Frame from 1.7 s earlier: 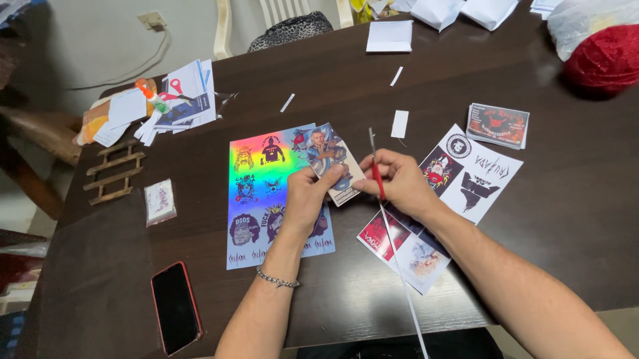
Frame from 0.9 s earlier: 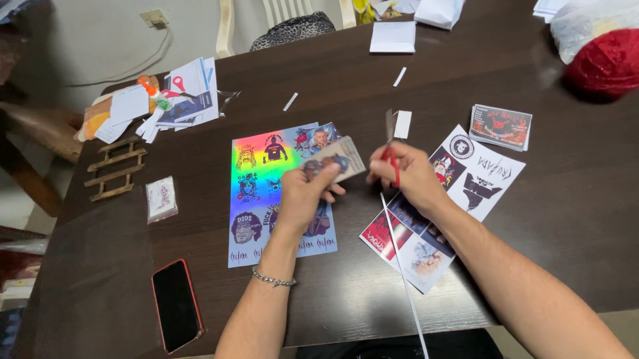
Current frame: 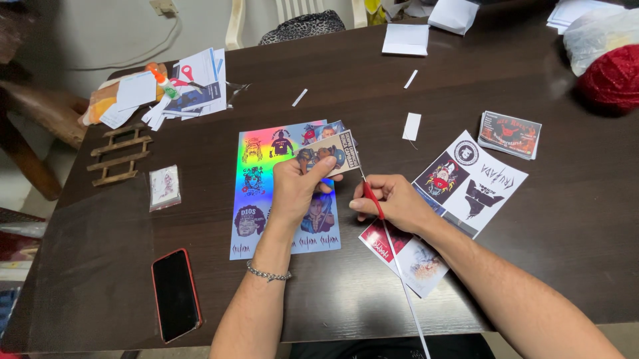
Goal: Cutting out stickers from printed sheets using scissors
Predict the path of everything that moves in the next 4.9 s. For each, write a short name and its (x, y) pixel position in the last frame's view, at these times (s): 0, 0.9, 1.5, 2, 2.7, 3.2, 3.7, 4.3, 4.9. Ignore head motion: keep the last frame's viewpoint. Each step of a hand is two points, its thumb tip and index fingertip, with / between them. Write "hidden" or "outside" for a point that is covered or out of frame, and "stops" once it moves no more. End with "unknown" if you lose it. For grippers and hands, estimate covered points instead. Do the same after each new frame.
red-handled scissors: (367, 189) (368, 190) (365, 192) (367, 191) (369, 191) (372, 191) (371, 192) (398, 155) (422, 143)
capybara sticker: (329, 156) (329, 156) (327, 159) (331, 164) (335, 167) (339, 170) (339, 172) (340, 169) (361, 162)
left hand: (337, 157)/(335, 165) (336, 159)/(334, 166) (334, 161)/(336, 170) (340, 166)/(342, 174) (345, 170)/(345, 176) (349, 172)/(347, 182) (349, 172)/(346, 178) (348, 168)/(342, 178) (354, 175)/(348, 188)
right hand: (352, 206)/(352, 200) (349, 206)/(355, 206) (348, 208)/(354, 209) (350, 206)/(355, 207) (350, 205)/(355, 208) (351, 202)/(355, 204) (352, 201)/(356, 205) (371, 168)/(378, 152) (397, 144)/(397, 140)

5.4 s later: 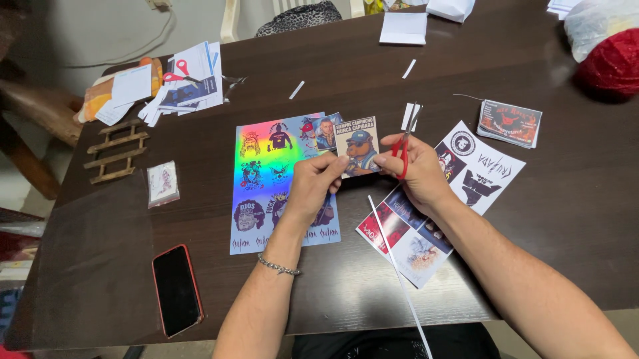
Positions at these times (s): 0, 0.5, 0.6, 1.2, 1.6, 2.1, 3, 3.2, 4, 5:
red-handled scissors: (405, 142) (403, 148) (398, 149) (449, 118) (467, 114) (460, 115) (594, 315) (588, 306) (515, 234) (399, 267)
capybara sticker: (357, 147) (361, 157) (361, 162) (317, 119) (326, 142) stops
long white paper strip: (399, 277) (399, 277) (399, 277) (399, 277) (399, 277) (332, 231) (232, 167) stops
white printed sticker sheet: (441, 203) (441, 203) (441, 203) (441, 203) (441, 203) (441, 203) (441, 204) (430, 191) (373, 180) (323, 187)
left hand: (346, 157)/(347, 173) (353, 166)/(353, 180) (361, 171)/(356, 189) (307, 128)/(300, 154) (389, 206)/(361, 191) (281, 164)/(277, 158) (413, 197)/(398, 201) (399, 186)/(380, 200) (379, 235)/(383, 220) (352, 217)/(357, 229)
right hand: (377, 159)/(384, 141) (374, 165)/(370, 151) (373, 168)/(369, 154) (424, 118)/(423, 116) (450, 107)/(441, 112) (433, 116)/(431, 118) (569, 332)/(546, 290) (561, 313)/(537, 284) (471, 233)/(485, 215) (379, 289)/(377, 271)

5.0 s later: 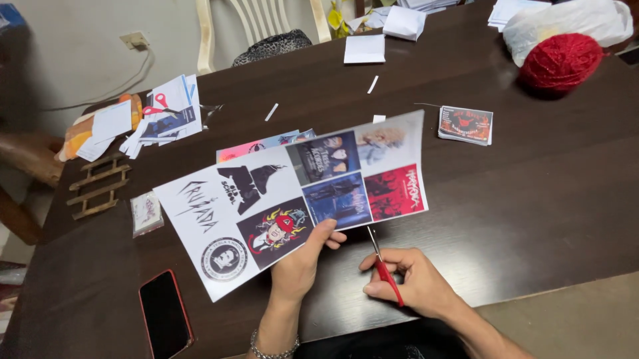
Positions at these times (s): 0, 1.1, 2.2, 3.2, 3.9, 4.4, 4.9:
red-handled scissors: (381, 266) (388, 269) (389, 269) (391, 271) (392, 272) (392, 273) (401, 278)
white printed sticker sheet: (300, 194) (315, 212) (316, 214) (319, 214) (323, 219) (323, 221) (330, 228)
left hand: (330, 221)/(337, 232) (340, 241)/(348, 256) (342, 242)/(349, 258) (346, 244)/(352, 261) (349, 250)/(357, 268) (349, 255)/(349, 273) (328, 277)/(302, 244)
right hand: (365, 290)/(362, 273) (370, 288)/(367, 275) (370, 286)/(369, 278) (368, 284)/(375, 286) (370, 282)/(377, 287) (370, 283)/(372, 282) (376, 283)/(378, 288)

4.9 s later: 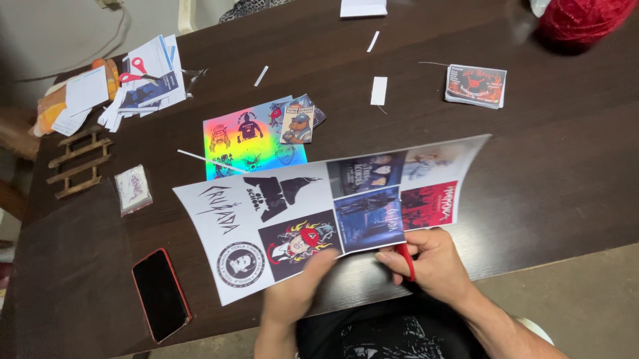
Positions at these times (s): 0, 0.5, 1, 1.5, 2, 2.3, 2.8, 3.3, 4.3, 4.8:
red-handled scissors: (404, 251) (409, 252) (411, 254) (411, 249) (413, 251) (416, 253) (419, 254) (429, 255) (417, 254) (419, 260)
white printed sticker sheet: (332, 203) (333, 206) (337, 205) (337, 203) (338, 204) (341, 206) (343, 206) (347, 215) (344, 234) (337, 232)
left hand: (330, 253)/(301, 220) (263, 240)/(262, 216) (278, 223)/(271, 209) (276, 224)/(267, 207) (273, 229)/(265, 212) (275, 230)/(266, 213) (277, 231)/(269, 215) (281, 242)/(269, 227) (352, 205)/(358, 201) (365, 200)/(405, 177)
right hand: (379, 256)/(381, 261) (386, 260)/(391, 269) (389, 262)/(393, 269) (388, 259)/(393, 268) (388, 259)/(389, 265) (391, 259)/(401, 272) (392, 260)/(393, 264) (427, 283)/(395, 277) (392, 271)/(412, 267) (395, 276)/(416, 289)

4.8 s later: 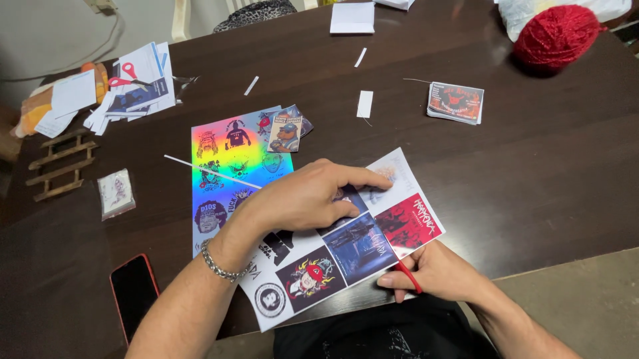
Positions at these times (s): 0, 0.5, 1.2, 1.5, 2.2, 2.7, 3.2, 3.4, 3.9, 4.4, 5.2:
red-handled scissors: (402, 267) (451, 291) (412, 244) (405, 238) (408, 271) (408, 282) (409, 286) (410, 286) (410, 287) (411, 290) (410, 309)
white printed sticker sheet: (323, 237) (311, 221) (312, 241) (315, 237) (323, 253) (322, 260) (322, 261) (323, 262) (322, 263) (322, 264) (326, 266)
left hand: (350, 207)/(389, 185) (342, 198)/(374, 164) (340, 211)/(370, 170) (342, 209)/(374, 168) (359, 234)/(406, 199) (360, 242)/(411, 208) (359, 242)/(415, 206) (358, 242)/(416, 206) (359, 244)/(417, 209) (357, 245)/(415, 206) (359, 248)/(406, 206)
right hand: (380, 283)/(399, 297) (468, 348)/(427, 310) (417, 286)/(428, 264) (413, 277)/(422, 260) (392, 289)/(390, 286) (390, 294)/(411, 295) (395, 298)/(380, 296) (384, 300)/(374, 292) (386, 301)/(378, 297) (395, 301)/(389, 303) (381, 301)/(379, 305)

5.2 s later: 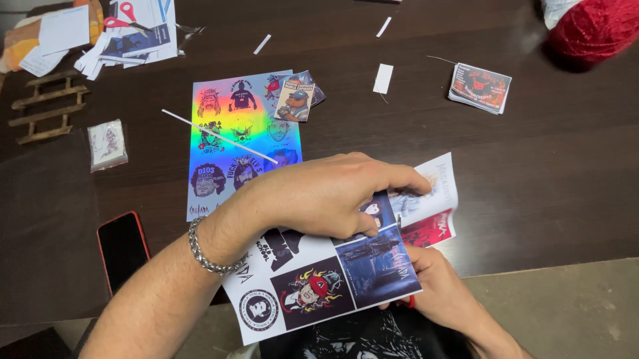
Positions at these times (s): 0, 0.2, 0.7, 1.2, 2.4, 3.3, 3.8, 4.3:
red-handled scissors: (410, 297) (411, 297) (414, 289) (416, 276) (421, 279) (422, 275) (411, 255) (410, 252)
white printed sticker sheet: (333, 246) (333, 245) (334, 240) (341, 239) (347, 257) (350, 261) (341, 247) (343, 244)
left hand: (371, 231)/(427, 192) (371, 228)/(427, 192) (370, 223)/(431, 193) (376, 226)/(445, 196) (384, 245)/(455, 216) (383, 230)/(442, 212) (371, 222)/(427, 195) (372, 219)/(426, 193)
right hand: (381, 287)/(379, 290) (387, 285)/(385, 290) (390, 284)/(380, 282) (400, 287)/(397, 289) (394, 287)/(404, 291) (393, 280)/(393, 281) (383, 261)/(386, 266) (382, 259)/(383, 262)

